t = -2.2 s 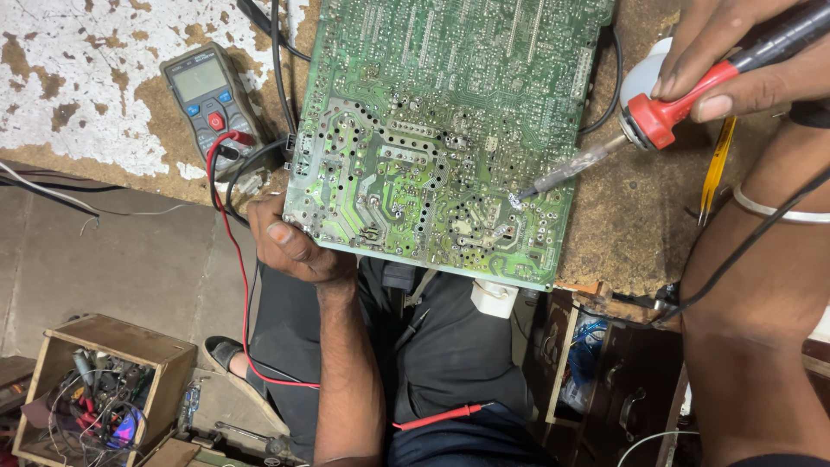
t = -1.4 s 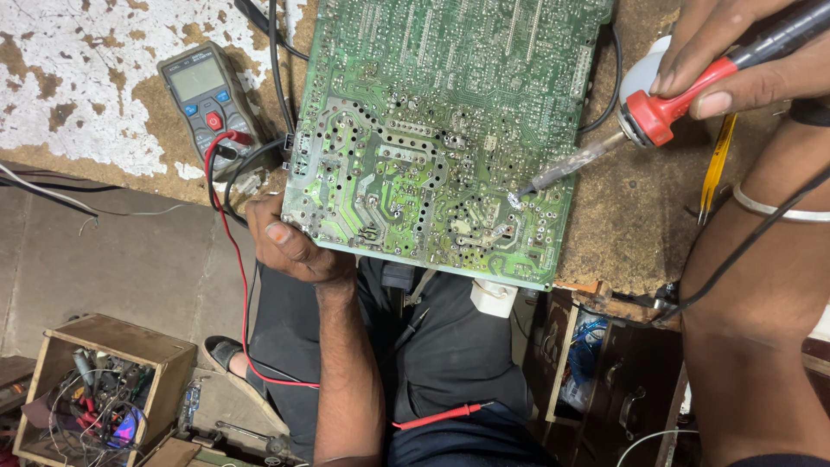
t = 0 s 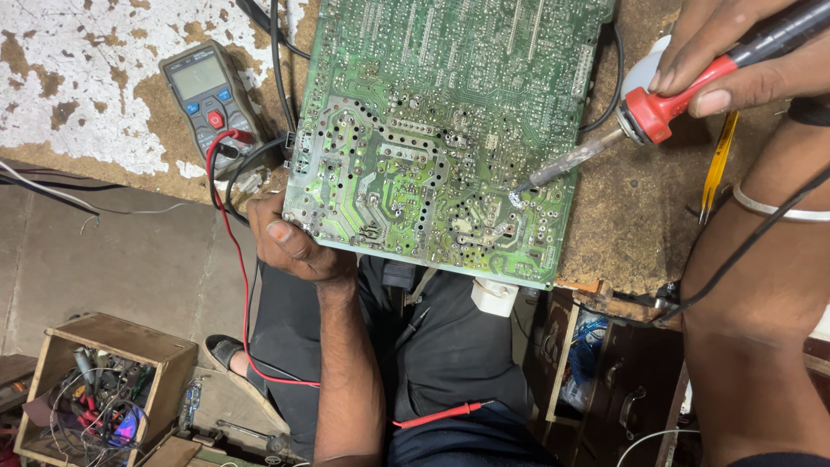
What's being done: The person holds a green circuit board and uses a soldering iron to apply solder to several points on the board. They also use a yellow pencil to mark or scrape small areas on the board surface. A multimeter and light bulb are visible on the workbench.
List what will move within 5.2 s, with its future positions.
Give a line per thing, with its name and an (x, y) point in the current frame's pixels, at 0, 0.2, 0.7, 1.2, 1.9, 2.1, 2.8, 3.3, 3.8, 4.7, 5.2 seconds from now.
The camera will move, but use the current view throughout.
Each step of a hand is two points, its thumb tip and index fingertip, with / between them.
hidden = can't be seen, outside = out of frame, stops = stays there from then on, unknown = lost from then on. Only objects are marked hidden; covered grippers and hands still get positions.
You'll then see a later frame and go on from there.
red and black soldering iron: (646, 117) (646, 118) (644, 128) (640, 123) (631, 126) (638, 124) (658, 120) (652, 124) (655, 143) (621, 105) (609, 94)
green circuit board: (447, 130) (448, 131) (446, 134) (442, 129) (438, 132) (443, 129) (463, 127) (461, 129) (465, 148) (426, 106) (415, 101)
left hand: (275, 225)/(307, 188) (278, 225)/(309, 193) (273, 230)/(305, 195) (268, 225)/(303, 190) (267, 226)/(301, 192) (272, 222)/(304, 191) (296, 219)/(324, 186) (297, 217)/(326, 185) (302, 240)/(327, 203) (256, 194)/(292, 168) (244, 187)/(283, 160)
right hand: (697, 99)/(674, 84) (696, 101)/(673, 86) (696, 110)/(672, 94) (690, 107)/(667, 92) (681, 112)/(657, 94) (687, 108)/(665, 89) (707, 105)/(683, 88) (701, 111)/(678, 95) (700, 130)/(679, 113) (668, 89)/(645, 73) (658, 79)/(637, 64)

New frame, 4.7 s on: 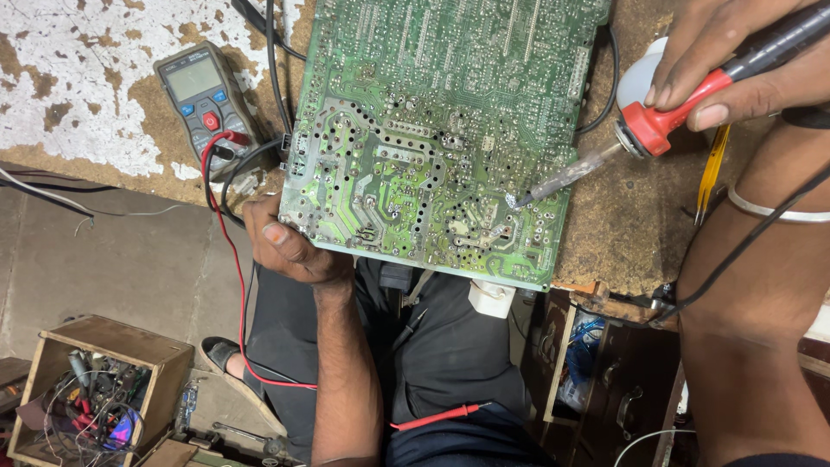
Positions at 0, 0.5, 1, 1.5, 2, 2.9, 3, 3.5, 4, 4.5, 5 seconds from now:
red and black soldering iron: (645, 130) (632, 119) (614, 107) (594, 89) (583, 96) (567, 105) (564, 107) (563, 112) (566, 160) (575, 222) (592, 196)
green circuit board: (442, 131) (431, 127) (416, 114) (402, 97) (393, 101) (374, 123) (369, 124) (367, 113) (334, 148) (312, 164) (325, 158)
left hand: (269, 227)/(303, 194) (257, 220)/(293, 186) (241, 205)/(279, 172) (224, 191)/(268, 161) (215, 190)/(259, 163) (191, 227)/(231, 193) (193, 232)/(229, 195) (185, 217)/(222, 182) (162, 264)/(214, 227) (143, 264)/(202, 224) (158, 258)/(214, 218)
right hand: (695, 115)/(671, 98) (684, 104)/(662, 88) (664, 92)/(639, 78) (642, 75)/(619, 60) (631, 80)/(610, 63) (617, 94)/(595, 71) (614, 101)/(595, 73) (604, 109)/(588, 87) (620, 159)/(600, 136) (639, 241)/(614, 216) (648, 220)/(620, 192)

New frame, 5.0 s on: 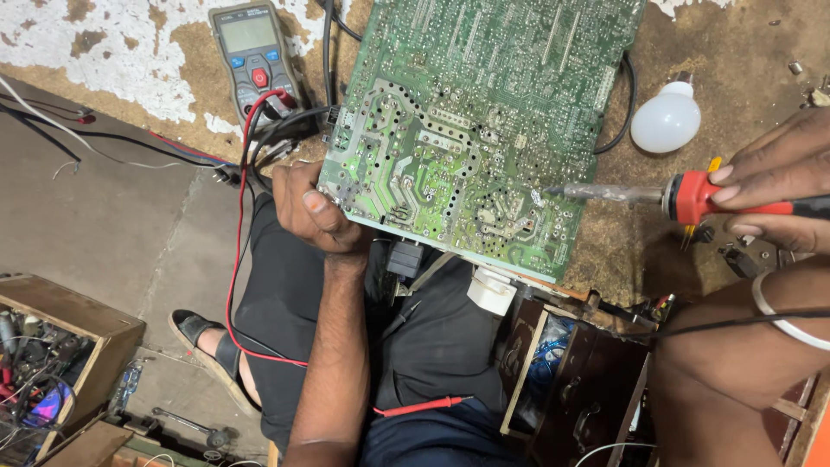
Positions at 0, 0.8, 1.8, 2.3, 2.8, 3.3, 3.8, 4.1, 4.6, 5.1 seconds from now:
red and black soldering iron: (689, 197) (696, 189) (707, 152) (714, 138) (714, 136) (717, 136) (714, 136) (715, 139) (713, 138) (706, 136)
green circuit board: (479, 125) (506, 118) (519, 91) (522, 88) (518, 85) stops
left hand: (314, 194)/(338, 170) (351, 186)/(364, 168) (361, 158)/(373, 143) (364, 154)/(375, 138) (362, 154)/(375, 134) (364, 154)/(376, 133) (360, 152)/(373, 131) (359, 150)/(372, 131) (358, 150)/(371, 132) (355, 155)/(368, 135)
right hand: (739, 223)/(723, 195) (742, 225)/(730, 192) (751, 185)/(737, 150) (769, 162)/(751, 130) (767, 161)/(754, 130) (767, 160)/(752, 129) (762, 159)/(745, 131) (763, 164)/(747, 134) (758, 160)/(744, 131) (760, 160)/(740, 131)

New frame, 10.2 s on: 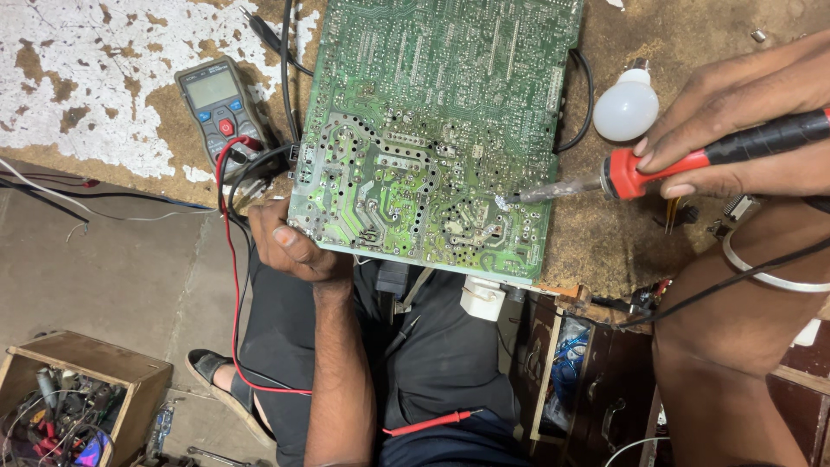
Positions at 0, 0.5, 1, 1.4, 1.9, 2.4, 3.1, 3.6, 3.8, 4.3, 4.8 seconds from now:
green circuit board: (434, 139) (436, 142) (438, 142) (439, 145) (439, 148) (440, 151) stops
left hand: (283, 232)/(308, 199) (284, 235)/(309, 202) (285, 234)/(310, 203) (287, 239)/(311, 205) (287, 242)/(311, 208) (289, 244)/(313, 213) stops
right hand: (674, 192)/(649, 170) (677, 190)/(652, 169) (675, 192)/(648, 167) (675, 198)/(651, 175) (680, 201)/(655, 176) stops

